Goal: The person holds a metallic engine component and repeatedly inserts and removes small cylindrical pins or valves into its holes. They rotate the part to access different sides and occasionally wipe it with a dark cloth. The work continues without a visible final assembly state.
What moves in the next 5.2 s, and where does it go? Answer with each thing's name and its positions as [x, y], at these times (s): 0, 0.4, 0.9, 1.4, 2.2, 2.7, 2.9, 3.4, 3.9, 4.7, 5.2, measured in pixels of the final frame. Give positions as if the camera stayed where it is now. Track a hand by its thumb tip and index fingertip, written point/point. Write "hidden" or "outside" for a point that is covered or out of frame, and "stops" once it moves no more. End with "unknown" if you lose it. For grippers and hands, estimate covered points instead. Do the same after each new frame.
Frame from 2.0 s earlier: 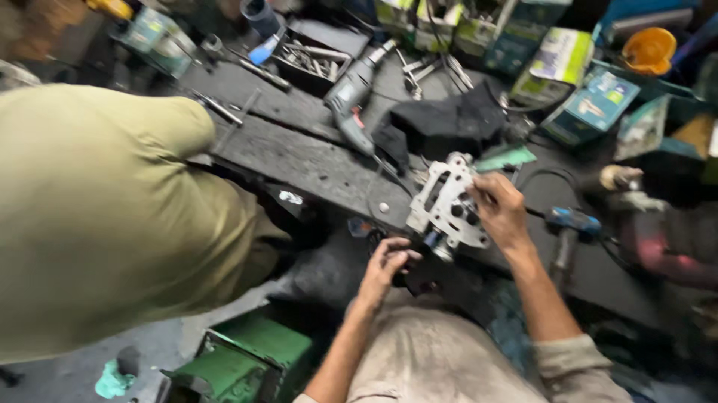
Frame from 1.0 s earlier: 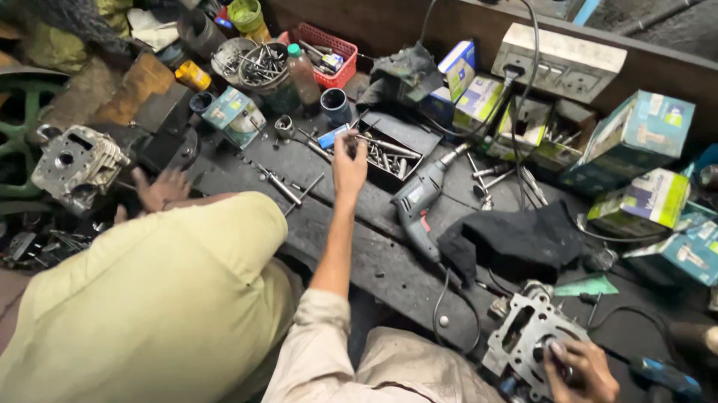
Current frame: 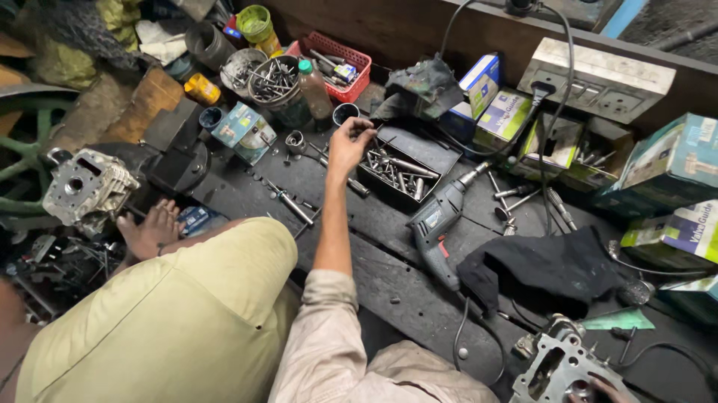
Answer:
silver engine cylinder head: [569, 391] [568, 394] outside [598, 402] [573, 394] [572, 393] [569, 393] [569, 391] [566, 391] stops
thin steel engine valve: [359, 130] [503, 268] outside outside outside outside outside outside outside hidden hidden
left hand: [372, 129]/[369, 124] [485, 245]/[484, 237] [596, 402]/[596, 397] outside outside/[518, 391] outside outside outside outside outside outside

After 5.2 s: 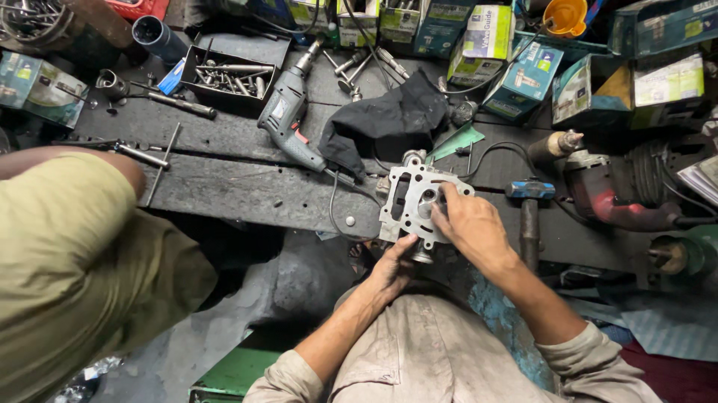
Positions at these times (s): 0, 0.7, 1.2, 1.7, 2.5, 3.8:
right hand: [433, 211]/[445, 190] [445, 235]/[447, 211] [445, 233]/[445, 205] [448, 228]/[446, 207] [450, 227]/[443, 206] [442, 234]/[440, 205]

